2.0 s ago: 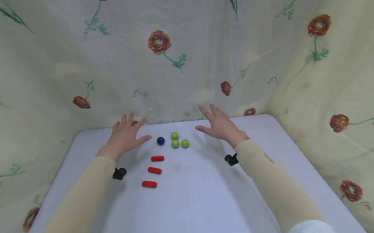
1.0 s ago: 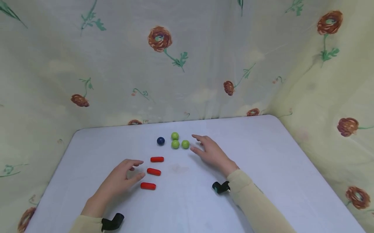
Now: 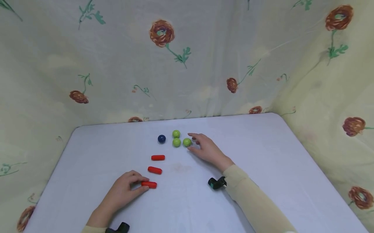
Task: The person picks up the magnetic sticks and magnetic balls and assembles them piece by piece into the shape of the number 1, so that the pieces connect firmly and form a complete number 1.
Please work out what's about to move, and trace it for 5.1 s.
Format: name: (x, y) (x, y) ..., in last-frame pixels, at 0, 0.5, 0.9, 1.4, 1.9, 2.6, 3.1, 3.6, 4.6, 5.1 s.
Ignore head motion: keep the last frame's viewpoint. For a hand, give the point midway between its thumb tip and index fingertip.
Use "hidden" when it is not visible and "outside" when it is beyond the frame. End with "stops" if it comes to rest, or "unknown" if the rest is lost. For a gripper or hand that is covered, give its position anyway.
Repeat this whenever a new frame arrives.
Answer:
red magnetic stick: (149, 184) (149, 184) (149, 184) (149, 184) (161, 179) (183, 168) (188, 162) (191, 161) (193, 163) (195, 163)
green magnetic ball: (187, 142) (187, 142) (193, 146) (195, 152) stops
left hand: (156, 180) (155, 180) (156, 180) (155, 180) (167, 176) (188, 168) (193, 162) (195, 162) (197, 165) (182, 157)
right hand: (192, 139) (190, 140) (196, 143) (199, 148) stops

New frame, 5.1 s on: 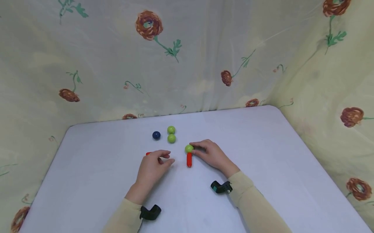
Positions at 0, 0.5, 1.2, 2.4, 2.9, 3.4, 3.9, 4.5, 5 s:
dark blue magnetic ball: (156, 135) (156, 135) (156, 136) (162, 153) (177, 169) (187, 172) (188, 171) stops
left hand: (177, 154) (158, 136) (162, 134) (169, 151) (184, 167) (192, 170) (193, 168) stops

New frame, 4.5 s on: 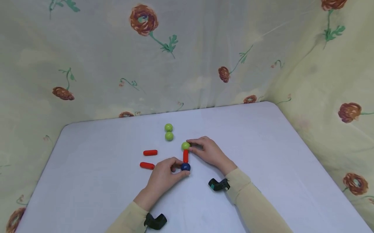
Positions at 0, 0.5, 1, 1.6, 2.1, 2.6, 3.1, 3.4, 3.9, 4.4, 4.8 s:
red magnetic stick: (147, 166) (147, 166) (147, 166) (147, 166) (148, 165) (151, 167) (171, 173) (179, 175) (183, 174) stops
left hand: (190, 165) (190, 165) (170, 159) (156, 161) (155, 164) (158, 166) (176, 171) (183, 173) (188, 172) stops
right hand: (191, 144) (191, 143) (191, 142) (192, 141) (193, 141) (193, 140) (193, 140) (193, 140) (193, 140) (193, 140) (198, 147)

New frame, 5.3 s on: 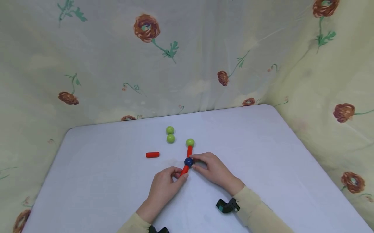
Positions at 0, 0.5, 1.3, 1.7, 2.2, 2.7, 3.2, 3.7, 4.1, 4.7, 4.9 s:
green magnetic ball: (171, 138) (171, 138) (171, 138) (171, 138) (171, 138) (171, 138) (171, 138) (169, 140) (167, 145) (166, 161) (167, 167)
left hand: (189, 170) (188, 172) (189, 173) (189, 173) (178, 155) (175, 138) (177, 137) (175, 138) (174, 141) (174, 158) (175, 164)

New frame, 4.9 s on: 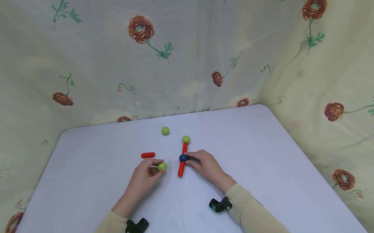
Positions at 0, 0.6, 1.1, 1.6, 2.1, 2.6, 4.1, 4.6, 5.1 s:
red magnetic stick: (185, 148) (185, 148) (185, 148) (185, 148) (185, 148) (185, 148) (185, 139) stops
red magnetic stick: (181, 170) (181, 170) (181, 170) (181, 170) (181, 170) (181, 170) (180, 157) stops
red magnetic stick: (148, 155) (148, 155) (148, 155) (148, 155) (148, 155) (148, 155) (147, 156) (151, 163) (161, 171)
dark blue magnetic ball: (183, 158) (183, 158) (183, 158) (183, 158) (183, 157) (183, 157) (183, 147) stops
green magnetic ball: (186, 140) (186, 140) (186, 140) (186, 140) (186, 140) (186, 140) (187, 131) stops
green magnetic ball: (162, 167) (168, 176) (173, 180) (178, 181) (178, 180) (178, 181) (177, 168) stops
left hand: (170, 164) (175, 172) (178, 178) (183, 178) (183, 176) (158, 155) (154, 154) (158, 161) (167, 169)
right hand: (189, 156) (190, 157) (189, 156) (189, 156) (189, 156) (189, 156) (189, 147) stops

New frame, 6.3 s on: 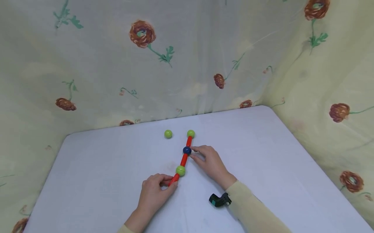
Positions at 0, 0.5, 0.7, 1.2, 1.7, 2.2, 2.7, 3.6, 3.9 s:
left hand: (181, 177) (181, 177) (180, 177) (182, 178) (182, 179) (182, 179) (169, 155) (174, 131) (173, 132)
right hand: (193, 151) (186, 168) stops

